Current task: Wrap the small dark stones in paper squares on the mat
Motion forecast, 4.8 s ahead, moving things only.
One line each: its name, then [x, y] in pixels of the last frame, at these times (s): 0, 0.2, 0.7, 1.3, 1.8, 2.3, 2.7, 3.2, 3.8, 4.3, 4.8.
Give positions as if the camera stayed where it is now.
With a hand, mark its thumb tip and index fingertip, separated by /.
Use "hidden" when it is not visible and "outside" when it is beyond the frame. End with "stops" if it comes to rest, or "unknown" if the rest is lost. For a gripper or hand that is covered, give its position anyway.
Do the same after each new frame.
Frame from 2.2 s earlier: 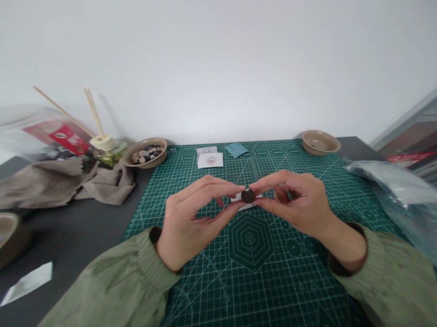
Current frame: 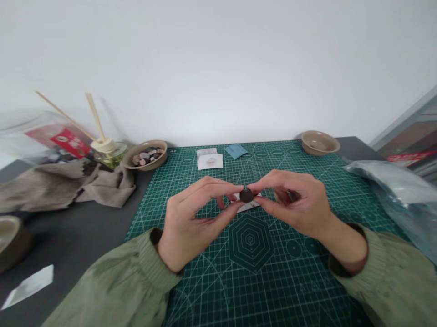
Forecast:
small dark round stone: [247, 195] [246, 195] [246, 199] [248, 198] [250, 200] [249, 201] [249, 201] [256, 190] [263, 170] stops
smudged paper square with blue back: [247, 203] [247, 203] [247, 203] [246, 202] [247, 202] [246, 203] [248, 202] [247, 199] [238, 188] [249, 198] [244, 201]
left hand: [240, 204]/[244, 194] [240, 204]/[244, 193] [243, 204]/[247, 200] [244, 209]/[244, 199] [244, 209]/[243, 199] [245, 209]/[243, 199] [244, 209]/[243, 200] [241, 206]/[240, 189] [231, 193]/[238, 184] [230, 199]/[242, 200] [218, 204]/[236, 204]
right hand: [255, 201]/[250, 192] [260, 195]/[250, 192] [247, 203]/[242, 196] [253, 200]/[246, 196] [254, 200]/[247, 198] [253, 202]/[245, 200] [252, 202]/[244, 201] [257, 192]/[250, 190] [264, 174]/[260, 168] stops

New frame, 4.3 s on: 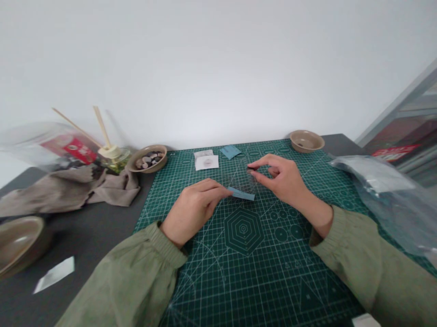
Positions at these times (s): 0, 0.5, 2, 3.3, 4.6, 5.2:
small dark round stone: [252, 168] [252, 169] [256, 163] stops
smudged paper square with blue back: [240, 193] [237, 196] [241, 194] [241, 194] [232, 172] [202, 158]
white paper square: [207, 163] [207, 163] [207, 163] [219, 193] [209, 193] [209, 193]
left hand: [224, 195]/[234, 195] [214, 200]/[230, 200] [210, 176]/[207, 155] [205, 203]/[214, 196] [229, 183]/[231, 163] [196, 174]/[191, 159]
right hand: [251, 173]/[249, 168] [251, 173]/[248, 169] [255, 166]/[253, 162] stops

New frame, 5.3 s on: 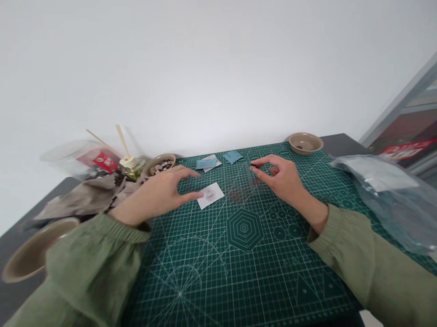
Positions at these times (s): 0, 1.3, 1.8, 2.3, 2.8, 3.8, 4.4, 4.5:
small dark round stone: [255, 165] [250, 170] [243, 190] [242, 192] [243, 194] [239, 194] [243, 193] [243, 193]
white paper square: [210, 195] [236, 197] stops
left hand: [203, 195]/[200, 177] [232, 205]/[236, 195] [235, 203]/[239, 193] stops
right hand: [253, 169]/[251, 165] [249, 175]/[247, 170] [244, 191]/[241, 190] stops

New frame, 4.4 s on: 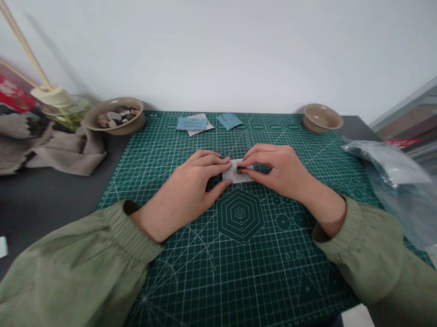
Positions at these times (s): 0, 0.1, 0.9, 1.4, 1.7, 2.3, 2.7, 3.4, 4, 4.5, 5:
right hand: [245, 171]/[239, 169] [244, 171]/[238, 169] [245, 172]/[236, 169] [244, 174]/[238, 171] [243, 174]/[235, 171] [243, 175]/[236, 172] [242, 174]/[236, 172] [243, 170]/[238, 160] [243, 174]/[237, 162] [244, 177]/[241, 163] [259, 168]/[249, 160]

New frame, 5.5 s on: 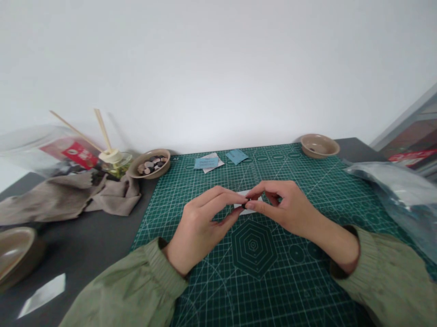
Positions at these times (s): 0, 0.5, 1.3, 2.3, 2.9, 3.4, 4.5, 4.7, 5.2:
small dark round stone: [247, 204] [250, 195] [252, 201] [247, 203] [245, 202] [254, 202] [252, 202] [246, 203] [258, 201]
left hand: [242, 210]/[248, 205] [239, 208]/[248, 197] [240, 210]/[245, 199] stops
right hand: [245, 206]/[245, 200] [250, 199]/[245, 197] [254, 203]/[249, 201] [253, 204]/[248, 202] [252, 203]/[248, 201] [253, 204]/[248, 202] [255, 205]/[250, 204] [255, 204]/[249, 202] [258, 202]/[253, 201]

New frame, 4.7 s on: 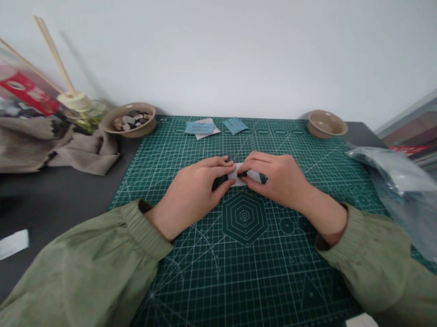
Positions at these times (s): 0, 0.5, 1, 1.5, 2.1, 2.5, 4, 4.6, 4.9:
small dark round stone: [242, 175] [255, 174] [249, 174] [240, 176] [244, 166] [240, 169] [244, 176] stops
white paper square: [243, 175] [246, 176] [243, 176] [242, 176] [247, 167] stops
right hand: [251, 177]/[245, 175] [254, 176]/[249, 174] [251, 178]/[245, 175] [249, 179]/[242, 175] [250, 172]/[249, 165] [250, 176]/[246, 163] [253, 182]/[246, 167] [254, 183]/[251, 170] [256, 179]/[253, 170]

